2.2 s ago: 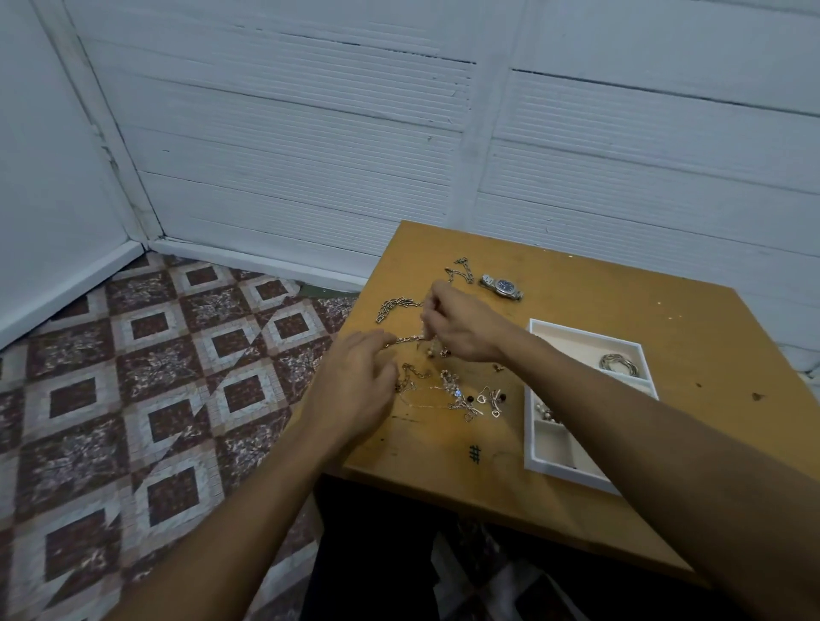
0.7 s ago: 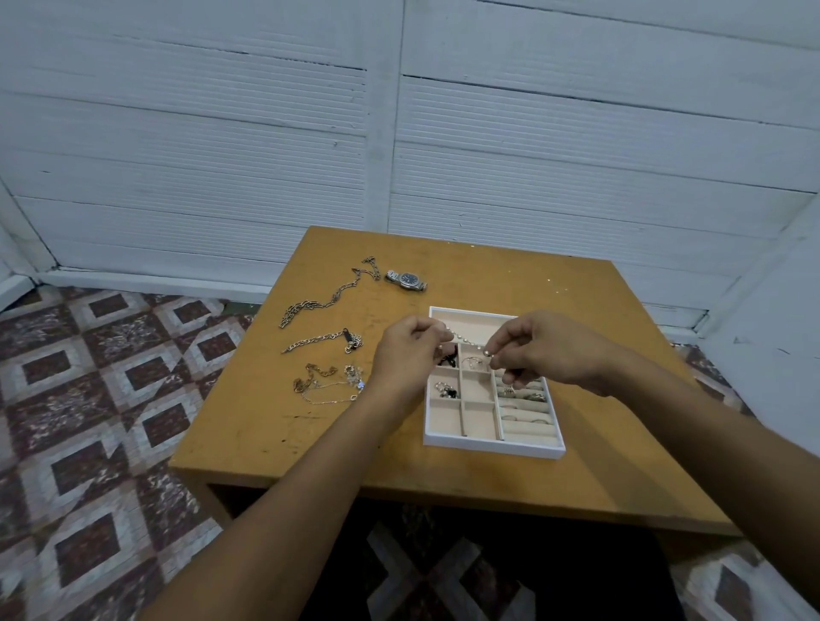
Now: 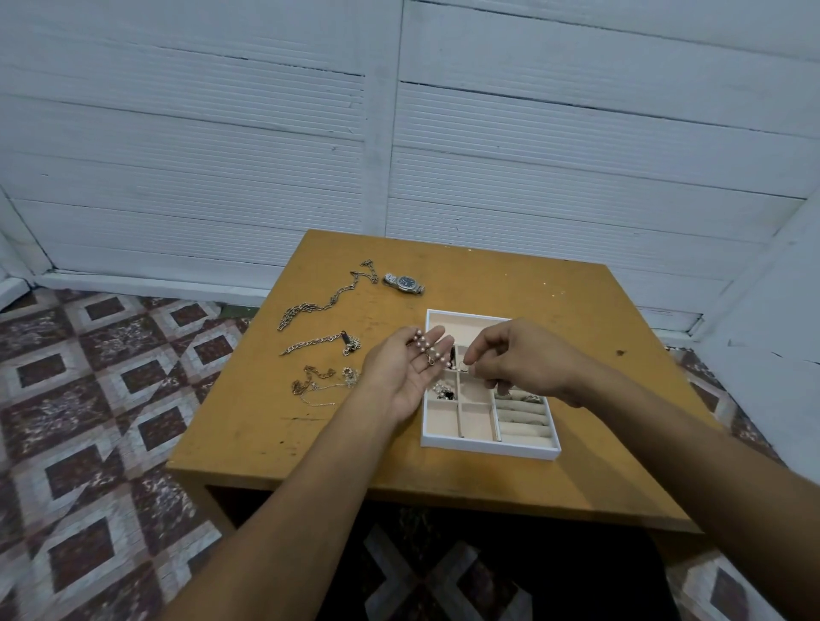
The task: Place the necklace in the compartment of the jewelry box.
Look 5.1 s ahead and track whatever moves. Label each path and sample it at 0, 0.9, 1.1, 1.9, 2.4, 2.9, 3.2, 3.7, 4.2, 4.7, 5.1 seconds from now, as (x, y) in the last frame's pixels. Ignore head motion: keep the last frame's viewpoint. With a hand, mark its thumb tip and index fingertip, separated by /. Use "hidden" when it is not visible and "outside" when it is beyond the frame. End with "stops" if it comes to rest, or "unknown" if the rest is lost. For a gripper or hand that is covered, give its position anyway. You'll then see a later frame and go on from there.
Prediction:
pearl bead strand: (428, 347) (433, 367) (442, 387) hidden hidden (443, 391) stops
chain bracelet with black plate: (325, 341) (325, 341) (325, 341) (325, 341) (295, 352) (347, 340) (377, 326) (444, 291) (487, 262) (479, 286) (468, 336)
left hand: (421, 329)/(431, 331) (435, 342)/(445, 354) (442, 346)/(447, 356) (278, 372)/(278, 349) (276, 385)/(271, 366) (304, 351)/(313, 336) (352, 302)/(363, 296) (420, 263)/(460, 290) (491, 309)/(512, 319) (457, 308)/(487, 306) (433, 285)/(462, 280)
right hand: (475, 371)/(470, 369) (449, 354)/(436, 344) (452, 358)/(438, 352) (333, 350)/(332, 338) (300, 343)/(292, 342) (343, 310)/(335, 315) (379, 275)/(379, 278) (452, 195)/(450, 196) (509, 153)/(509, 153) (543, 212)/(544, 206) (535, 324)/(539, 317)

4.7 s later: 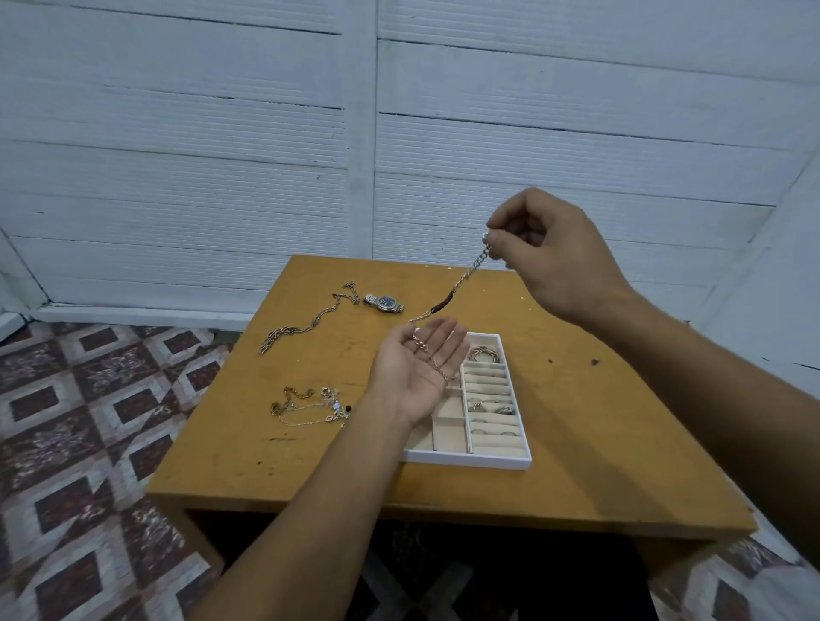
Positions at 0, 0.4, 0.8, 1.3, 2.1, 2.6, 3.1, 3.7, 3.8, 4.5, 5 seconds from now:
chain bracelet with black plate: (442, 303) (434, 351) (443, 365) (448, 395) (443, 423) (447, 435) stops
thin necklace with dark pendant: (323, 417) (323, 417) (323, 417) (323, 417) (323, 417) (323, 417) (323, 417) (323, 417) (323, 417) (340, 399) (339, 377)
left hand: (424, 325)/(452, 322) (401, 304)/(428, 298) (433, 317)/(464, 325) (438, 354)/(465, 352) (424, 362)/(458, 374) (417, 367)/(439, 377) (302, 404)/(311, 398) (265, 432)/(271, 416) (265, 431)/(273, 413) (312, 379)/(321, 368) (337, 372)/(340, 348)
right hand: (489, 233)/(490, 228) (490, 337)/(492, 330) (453, 348)/(448, 344) (431, 356)/(429, 341) (465, 373)/(459, 365) (457, 409)/(452, 380) (378, 414)/(371, 397) (312, 404)/(319, 406) (311, 408)/(321, 409) (331, 347)/(333, 356) (337, 331)/(337, 336)

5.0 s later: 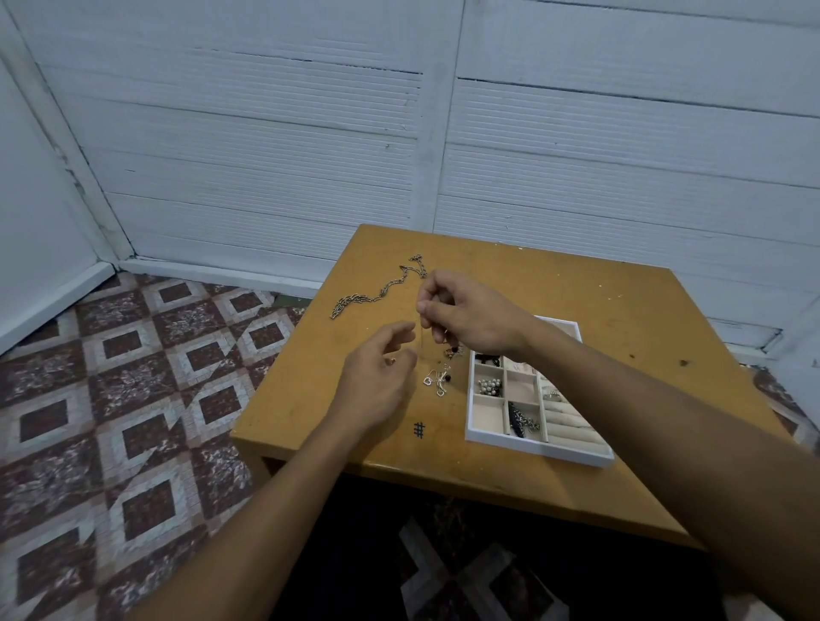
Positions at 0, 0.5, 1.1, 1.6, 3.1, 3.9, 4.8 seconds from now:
thin necklace with dark pendant: (422, 348) (433, 350) (456, 351) (504, 359) (519, 387) hidden (520, 390)
silver heart charm jewelry: (438, 380) (438, 380) (438, 380) (438, 380) (438, 380) (438, 380) (465, 363)
left hand: (414, 344)/(416, 320) (409, 315)/(422, 319) (415, 297)/(428, 296) (476, 324)/(488, 325) (486, 342)/(491, 344) (416, 405)/(415, 384) (433, 319)/(466, 340)
right hand: (419, 302)/(419, 307) (447, 333)/(447, 328) (500, 353)/(486, 350) (529, 337)/(520, 332) (518, 348)/(516, 335) (444, 371)/(446, 365) (471, 350)/(473, 350)

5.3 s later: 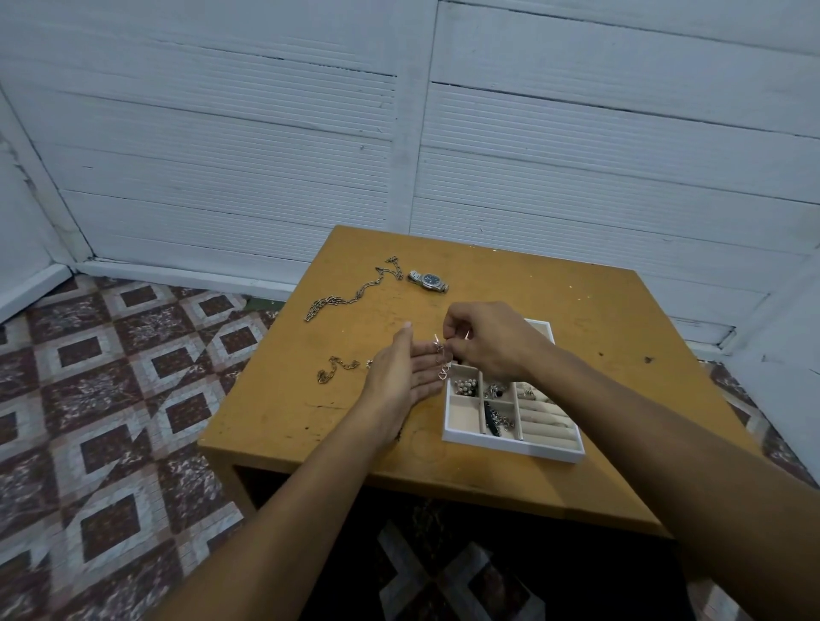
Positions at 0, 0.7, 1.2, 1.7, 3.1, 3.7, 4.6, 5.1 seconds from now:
silver heart charm jewelry: (441, 360) (483, 362) (500, 384) (496, 390) stops
gold link chain: (336, 369) (336, 369) (336, 369) (336, 369) (346, 355) (402, 334) (464, 354) (501, 392)
left hand: (409, 324)/(441, 348) (464, 324)/(485, 351) (501, 338)/(512, 363) (442, 351)/(453, 343) (325, 339)/(346, 329) (375, 310)/(417, 334) (443, 328)/(480, 348) (492, 351)/(519, 375)
right hand: (448, 339)/(446, 339) (488, 345)/(488, 343) (508, 362)/(507, 363) (477, 367)/(473, 363) (352, 327)/(354, 331) (407, 284)/(400, 282) (494, 346)/(491, 345) (518, 396)/(512, 391)

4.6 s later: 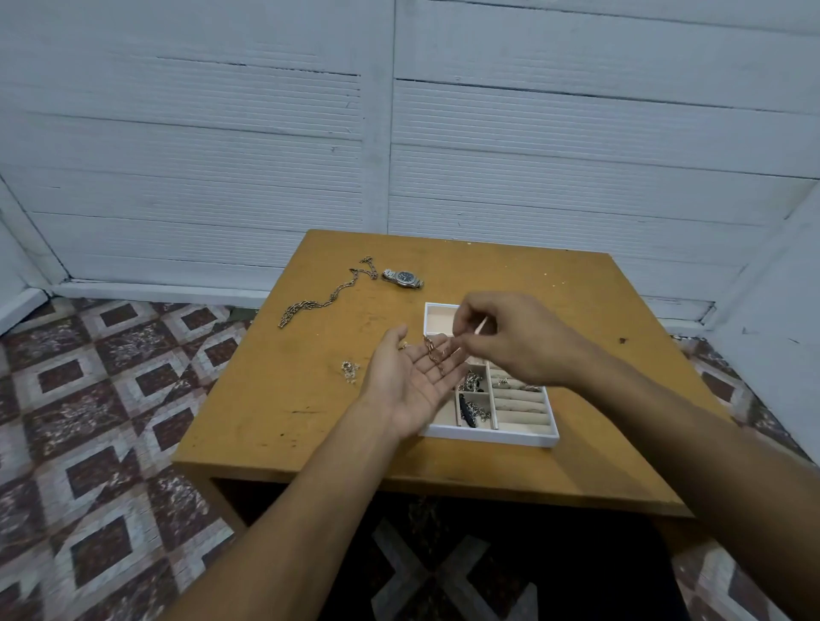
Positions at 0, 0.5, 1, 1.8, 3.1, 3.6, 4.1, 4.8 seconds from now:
gold link chain: (433, 348) (472, 383) (469, 400) hidden (478, 414) stops
small silver jewelry with stone: (348, 371) (348, 371) (348, 371) hidden hidden (393, 364) (428, 347) (439, 361)
left hand: (411, 324)/(451, 341) (461, 343)/(491, 365) (467, 352)/(482, 372) (387, 361)/(391, 355) (325, 397)/(323, 375) (360, 332)/(381, 338) (393, 314)/(420, 331) (404, 327)/(432, 350)
right hand: (460, 338)/(455, 337) (489, 385)/(482, 382) (478, 392)/(471, 384) (453, 390)/(453, 377) (345, 363)/(346, 368) (401, 353)/(396, 353) (429, 338)/(427, 337) (443, 352)/(437, 353)

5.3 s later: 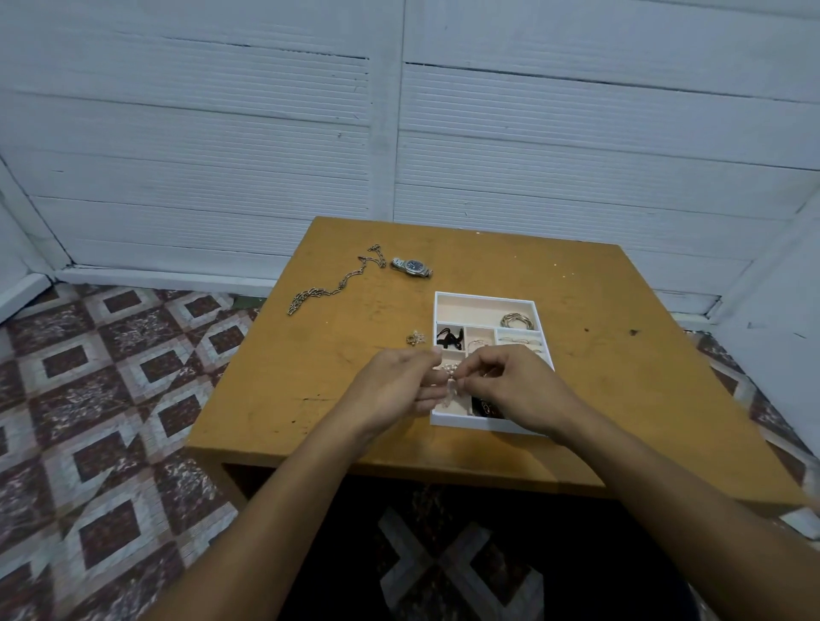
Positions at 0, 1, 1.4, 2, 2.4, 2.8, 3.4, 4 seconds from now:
small silver jewelry with stone: (451, 391) (455, 406) stops
small metal charm cluster: (415, 338) (415, 338) (409, 341) (399, 330) (399, 335) (414, 337) (457, 368) (454, 401)
left hand: (437, 346)/(444, 359) (392, 374)/(385, 343) (394, 377)/(389, 348) (366, 311)/(392, 321) (375, 315)/(408, 328) (391, 316)/(418, 337) (447, 328)/(459, 364) (459, 352)/(451, 383)
right hand: (459, 381)/(456, 385) (418, 328)/(418, 323) (420, 332)/(421, 333) (397, 324)/(398, 322) (397, 323)/(399, 321) (416, 325)/(417, 325) (465, 361)/(465, 363) (470, 380)/(471, 384)

